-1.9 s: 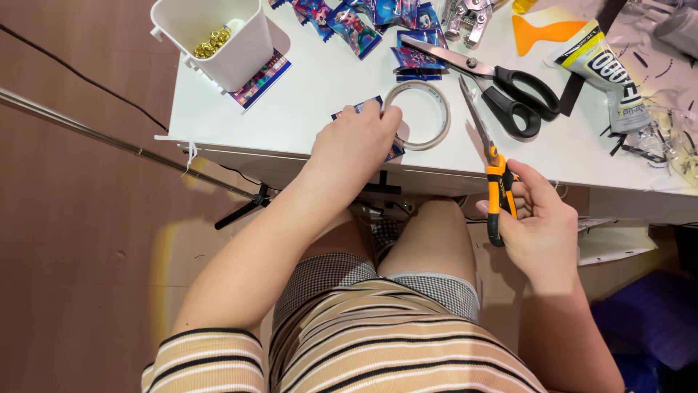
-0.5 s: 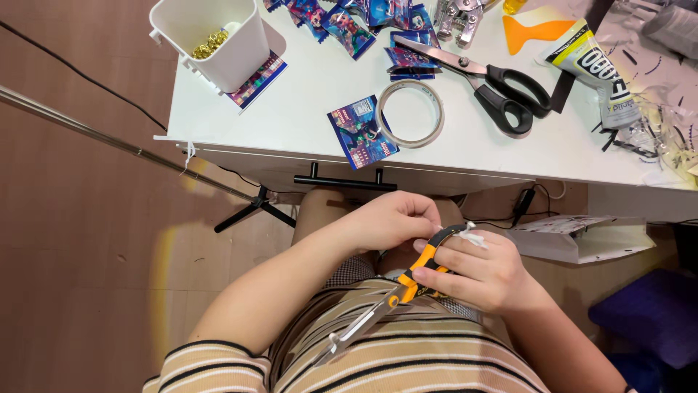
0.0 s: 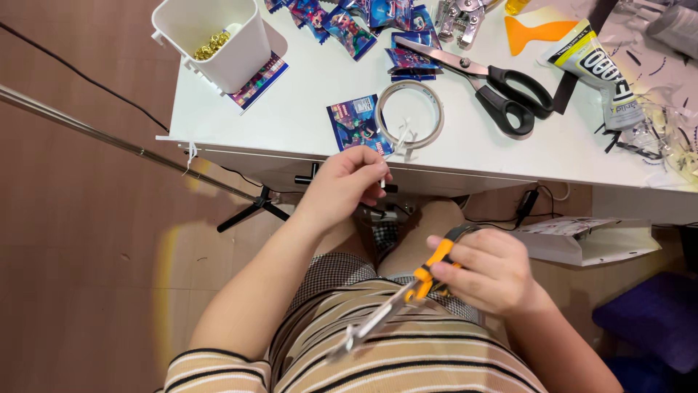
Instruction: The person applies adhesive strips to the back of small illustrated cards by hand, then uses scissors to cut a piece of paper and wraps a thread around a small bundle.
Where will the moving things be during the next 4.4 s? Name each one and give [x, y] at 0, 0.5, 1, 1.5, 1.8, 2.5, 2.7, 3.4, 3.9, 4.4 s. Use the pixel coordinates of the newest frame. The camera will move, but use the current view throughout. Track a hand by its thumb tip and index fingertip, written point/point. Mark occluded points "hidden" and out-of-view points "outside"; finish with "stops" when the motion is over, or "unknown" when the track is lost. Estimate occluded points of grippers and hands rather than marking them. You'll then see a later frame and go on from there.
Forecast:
orange and black scissors: [414, 289] [447, 233] [450, 207] [502, 142] [493, 129] stops
thin white paper trimmings: [401, 142] [398, 240] [411, 197] [404, 184] [415, 186] [438, 223] [500, 183] [641, 131] [652, 132] hidden
left hand: [384, 167]/[388, 172] [369, 246]/[374, 243] [377, 217]/[373, 217] [373, 209]/[374, 213] [392, 213]/[392, 215] [418, 224]/[425, 209] [396, 218]/[401, 206] [355, 263]/[356, 263] [357, 270]/[361, 268] [347, 262]/[354, 258]
right hand: [448, 283]/[429, 269] [470, 216]/[464, 221] [487, 212]/[469, 204] [524, 185]/[515, 150] [505, 164]/[510, 138] [454, 219]/[457, 219] [514, 183]/[520, 180] [646, 139]/[643, 131] [654, 140]/[682, 130] [661, 140]/[657, 148]

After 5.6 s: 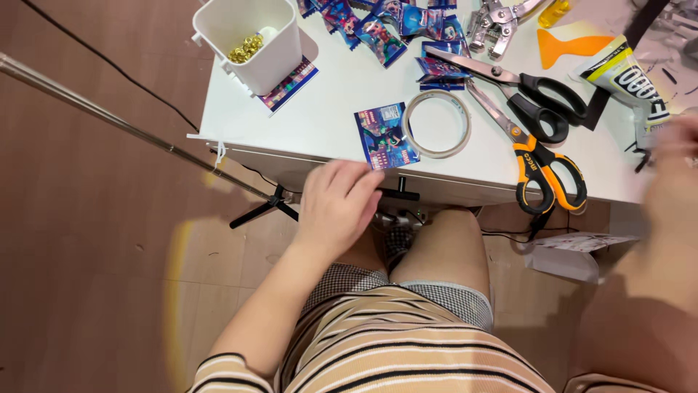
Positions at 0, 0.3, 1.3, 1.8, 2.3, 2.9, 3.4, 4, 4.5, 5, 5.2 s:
blue illustrated card: [386, 136] [387, 137] [413, 176] [396, 186] [397, 191] [411, 184] [403, 140] [402, 132] stops
roll of DIY tape: [436, 123] [435, 123] [545, 91] stops
left hand: [379, 192]/[381, 174] [369, 175]/[381, 149] [389, 179]/[379, 154] [402, 217]/[385, 175] [400, 205]/[381, 158] [408, 178]/[405, 165] [408, 124]/[408, 107] [406, 135]/[400, 125] stops
right hand: [668, 126]/[670, 114] [446, 156]/[442, 144] [439, 186]/[444, 147] [437, 178]/[439, 172] [418, 205]/[433, 170] [431, 193]/[439, 181] [421, 143]/[422, 144] [422, 139]/[426, 140] [408, 109]/[416, 111] [419, 134]/[432, 139] [429, 151]/[438, 154]

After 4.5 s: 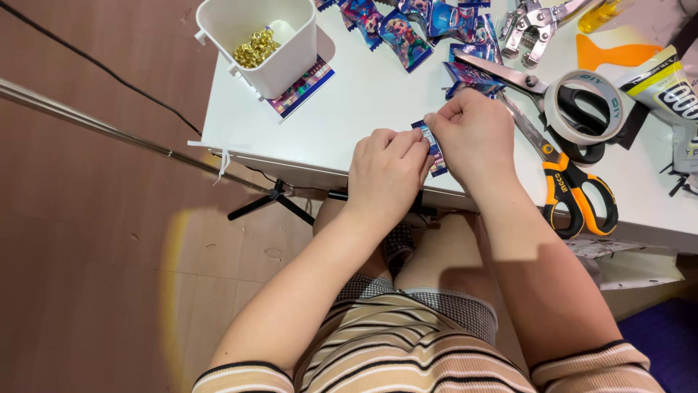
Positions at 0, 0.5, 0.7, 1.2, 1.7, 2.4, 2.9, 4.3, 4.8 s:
left hand: [429, 155]/[425, 143] [428, 152]/[424, 144] [428, 151]/[424, 142] [410, 139]/[401, 144] [420, 167]/[415, 143] [427, 172]/[416, 142] [422, 173]/[416, 140] [418, 175]/[420, 143] [413, 175]/[418, 146]
right hand: [431, 120]/[440, 123] [443, 149]/[456, 155] [453, 169]/[463, 173] [424, 197]/[434, 178] [450, 174]/[475, 153] [459, 151]/[469, 128] [434, 157]/[435, 132] [436, 163]/[433, 134] [434, 164]/[433, 136]

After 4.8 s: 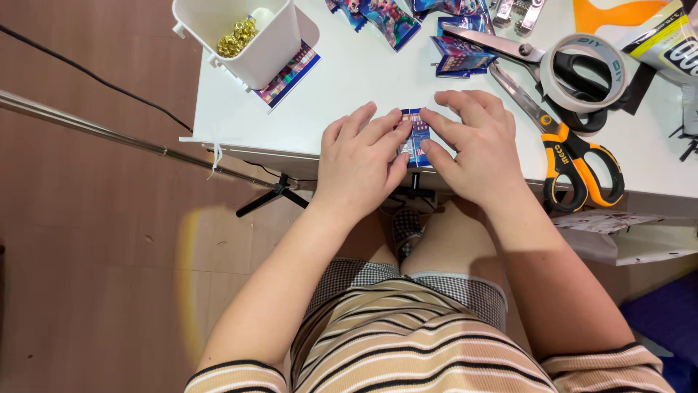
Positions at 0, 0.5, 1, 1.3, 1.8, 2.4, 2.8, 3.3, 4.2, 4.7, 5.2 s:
blue illustrated card: [414, 138] [414, 136] [416, 134] [417, 134] [418, 134] [416, 133] [416, 134] [415, 134] [437, 179] [442, 221] [412, 157]
left hand: [405, 155]/[408, 125] [416, 154]/[415, 134] [418, 154]/[415, 136] [417, 149]/[412, 136] [418, 150]/[413, 137] [419, 154]/[413, 137] [418, 151]/[413, 137] [418, 153]/[412, 137] [431, 164]/[428, 144] [445, 177]/[446, 186] [399, 111]/[406, 119]
right hand: [426, 142]/[423, 114] [423, 143]/[423, 114] [430, 129]/[434, 117] [425, 102]/[432, 106] [435, 146]/[433, 117] [436, 137]/[441, 109] [427, 96]/[440, 89] [435, 136]/[444, 102] [451, 185]/[451, 180] [450, 185]/[445, 191] [450, 203]/[451, 211]

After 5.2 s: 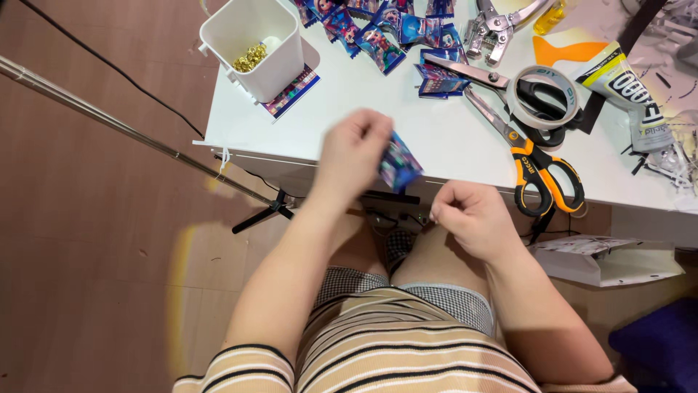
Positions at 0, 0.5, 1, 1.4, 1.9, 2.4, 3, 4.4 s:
blue illustrated card: [397, 162] [411, 132] [387, 94] [381, 98] [378, 123] [391, 119] [408, 102] hidden
blue illustrated folded packet: [442, 80] [442, 80] [442, 80] [431, 73] [402, 109] [393, 98] [409, 75] hidden
left hand: [385, 121]/[392, 129] [401, 115]/[390, 94] [387, 97]/[373, 72] [374, 104]/[353, 65] [380, 93]/[387, 95] [392, 108]/[383, 86] [405, 86]/[390, 71] [448, 78]/[437, 42]
right hand: [432, 205]/[432, 212] [425, 157]/[433, 133] [448, 95]/[453, 79] [450, 74]/[447, 69] [411, 101]/[405, 112] [408, 109]/[416, 90] [466, 69]/[467, 49] [544, 54]/[546, 32]

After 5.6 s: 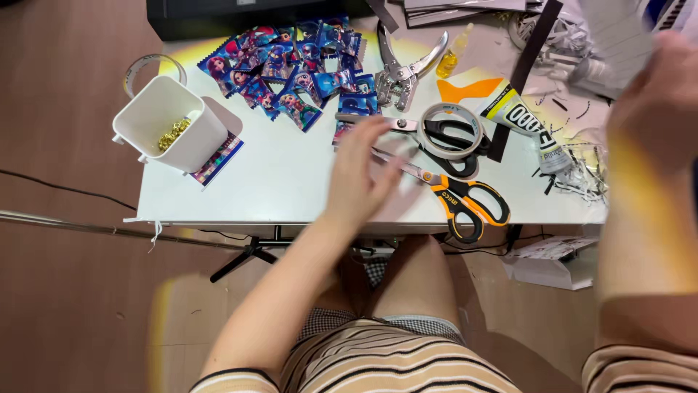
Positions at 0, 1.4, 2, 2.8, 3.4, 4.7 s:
stack of white paper sheets: [616, 44] [387, 223] [412, 221] [414, 151] [391, 137] [477, 134]
cut sheet with blue illustrations: hidden hidden hidden outside outside [469, 121]
left hand: [403, 158]/[394, 126] [358, 246]/[345, 222] [371, 245]/[370, 257] [379, 185]/[389, 128] [362, 152]/[367, 123] [448, 150]/[382, 64]
right hand: [652, 52]/[657, 37] [416, 237]/[435, 200] [431, 243]/[446, 219] [680, 16]/[689, 5] [676, 31]/[673, 31] [641, 88]/[648, 78]

